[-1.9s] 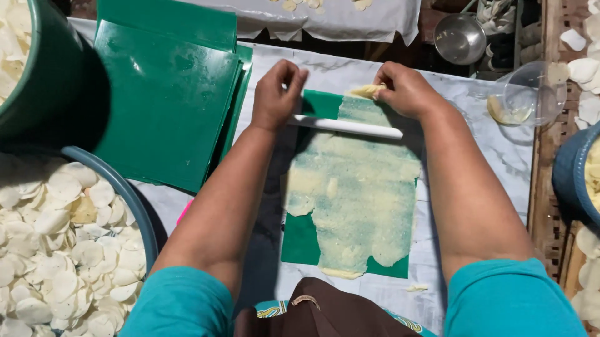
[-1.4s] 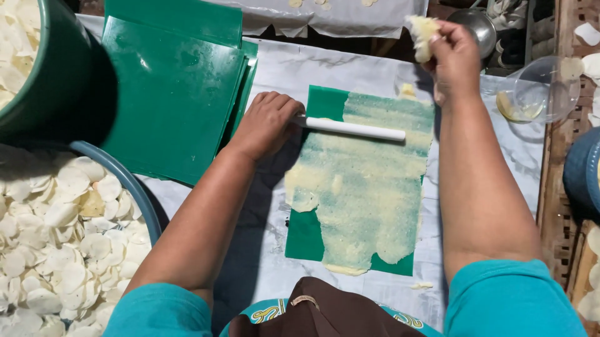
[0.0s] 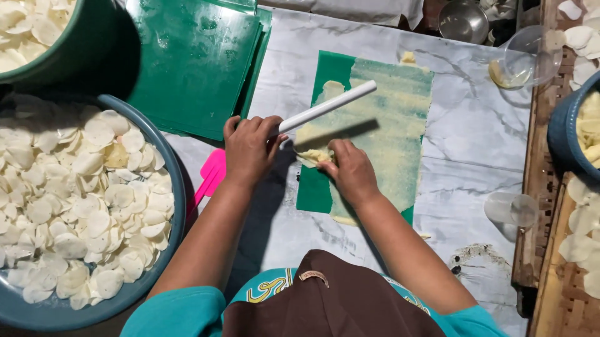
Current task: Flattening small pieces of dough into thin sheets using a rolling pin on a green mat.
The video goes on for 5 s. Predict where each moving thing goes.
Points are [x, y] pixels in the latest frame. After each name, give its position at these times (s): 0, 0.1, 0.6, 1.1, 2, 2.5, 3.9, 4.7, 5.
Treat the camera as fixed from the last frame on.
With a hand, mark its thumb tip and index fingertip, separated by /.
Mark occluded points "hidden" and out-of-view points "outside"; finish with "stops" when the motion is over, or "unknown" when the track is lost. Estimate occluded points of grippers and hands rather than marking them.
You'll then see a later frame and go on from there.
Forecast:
white rolling pin: [323, 109] [322, 112] [330, 158] [326, 142] [322, 164] [329, 136] [330, 125] [328, 150] [328, 161]
left hand: [284, 138]/[281, 122] [283, 141]/[280, 124] [289, 158]/[294, 147] [299, 124]/[299, 102] [291, 148]/[285, 118] [297, 84]/[289, 54] [305, 101]/[293, 73] [299, 120]/[286, 90] [296, 145]/[286, 118]
right hand: [320, 164]/[329, 148] [323, 160]/[329, 154] [347, 166]/[347, 149] [342, 139]/[361, 115] [344, 157]/[360, 134] [351, 100]/[368, 72] [343, 120]/[369, 92] [354, 135]/[367, 108] [354, 173]/[349, 155]

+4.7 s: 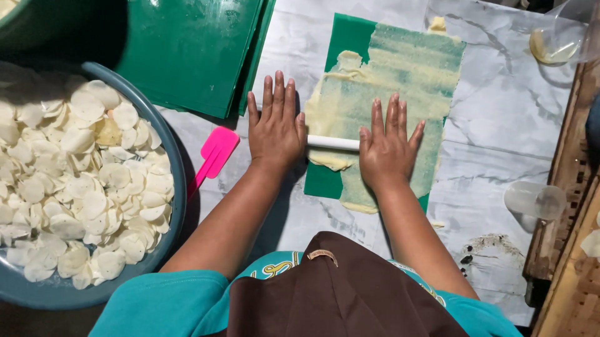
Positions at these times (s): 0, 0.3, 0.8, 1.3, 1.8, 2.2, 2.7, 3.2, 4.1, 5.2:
white rolling pin: [333, 143] [333, 156] [336, 162] [333, 153] [331, 167] [333, 159] [330, 151] [332, 144] [338, 166] [336, 205]
left hand: [303, 113]/[291, 81] [300, 139]/[290, 111] [303, 144]/[298, 119] [299, 113]/[291, 80] [299, 147]/[295, 118] [304, 129]/[293, 99] [300, 114]/[290, 87] [299, 93]/[287, 63] [310, 125]/[294, 98] [290, 197]/[299, 188]
right hand: [361, 129]/[375, 102] [359, 169]/[355, 150] [374, 175]/[365, 153] [364, 137]/[378, 112] [356, 168]/[372, 142] [360, 143]/[372, 120] [354, 129]/[372, 107] [360, 106]/[373, 80] [363, 129]/[376, 106] [372, 217]/[370, 201]

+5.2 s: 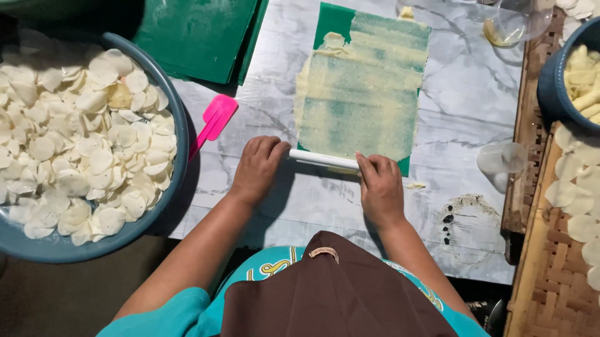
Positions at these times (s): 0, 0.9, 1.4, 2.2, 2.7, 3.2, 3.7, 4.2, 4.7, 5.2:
white rolling pin: [324, 160] [328, 75] [334, 51] [330, 53] [330, 80] [322, 104] [326, 115] [322, 141] [324, 162] [327, 184]
left hand: [280, 153]/[288, 143] [299, 8]/outside [309, 9]/outside [302, 14]/outside [291, 50]/[276, 24] [293, 76]/[276, 51] [298, 70]/[284, 40] [292, 132]/[284, 104] [296, 147]/[289, 119] [281, 179]/[290, 169]
right hand: [359, 173]/[357, 155] [352, 38]/[369, 17] [356, 28]/[374, 2] [350, 31]/[380, 5] [367, 64]/[375, 54] [344, 98]/[369, 72] [355, 83]/[374, 62] [346, 144]/[359, 122] [349, 163]/[363, 138] [415, 183]/[422, 167]

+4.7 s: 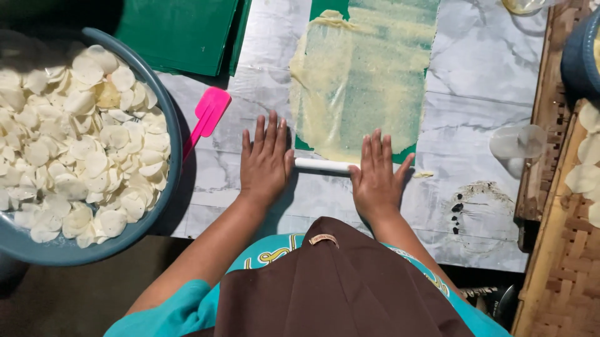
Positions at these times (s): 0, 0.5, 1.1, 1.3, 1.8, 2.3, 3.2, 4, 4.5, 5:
white rolling pin: [323, 166] [328, 189] [294, 137] [292, 135] [322, 134] [322, 145] [318, 141] [309, 146] [325, 167] [390, 123]
thin dough scrap: [424, 174] [421, 179] [325, 160] [311, 151] hidden hidden hidden hidden hidden hidden
left hand: [292, 150]/[284, 120] [278, 184]/[287, 174] [254, 166]/[252, 158] [253, 165]/[250, 156] [270, 143]/[272, 132] [279, 140]/[283, 132] [282, 134]/[286, 125] [279, 131]/[272, 103] [283, 158]/[293, 148] [363, 99]/[368, 79]
right hand: [351, 165]/[366, 138] [423, 184]/[431, 168] [324, 152]/[324, 150] [308, 152]/[310, 151] [342, 150]/[364, 148] [329, 153]/[337, 129] [338, 152]/[335, 134] [330, 141]/[344, 111] [358, 182]/[355, 164] [420, 108]/[431, 82]

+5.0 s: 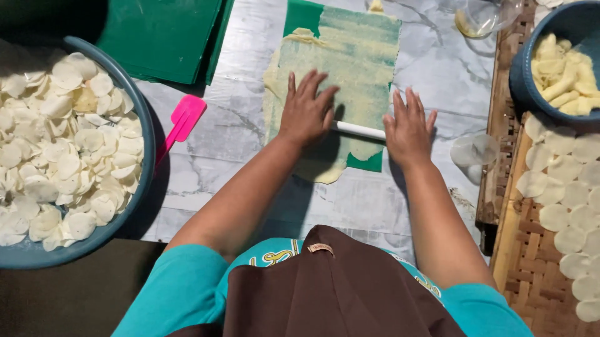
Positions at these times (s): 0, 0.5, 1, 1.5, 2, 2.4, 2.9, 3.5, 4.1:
white rolling pin: [359, 130] [339, 169] [333, 130] [312, 50] [309, 7] [316, 30] outside outside outside
left hand: [333, 107]/[337, 88] [309, 171]/[312, 146] [294, 130]/[297, 122] [289, 28]/[279, 1] outside [276, 23]/outside outside outside outside
right hand: [386, 117]/[395, 92] [366, 186]/[368, 161] [369, 144]/[363, 127] [331, 35]/[347, 9] outside [312, 47]/[326, 10] outside outside outside

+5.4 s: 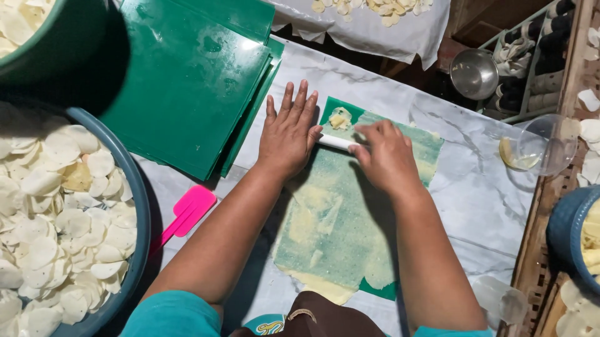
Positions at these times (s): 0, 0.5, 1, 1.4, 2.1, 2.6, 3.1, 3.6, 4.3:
white rolling pin: [339, 143] [344, 121] [342, 119] [341, 107] [350, 97] [345, 146] [345, 125] [348, 107] [334, 203]
left hand: [324, 125]/[317, 92] [321, 92]/[320, 63] [314, 95]/[309, 64] [320, 73]/[312, 42] [329, 52]/[318, 20] [314, 119]/[305, 87] [320, 74]/[311, 42] [331, 31]/[308, 4] [346, 212]/[349, 183]
right hand: [355, 150]/[357, 130] [356, 130]/[365, 104] [354, 125]/[375, 98] [357, 97]/[386, 70] [368, 80]/[384, 58] [383, 166]/[376, 136] [359, 118]/[384, 92] [375, 81]/[390, 80] [368, 231]/[368, 219]

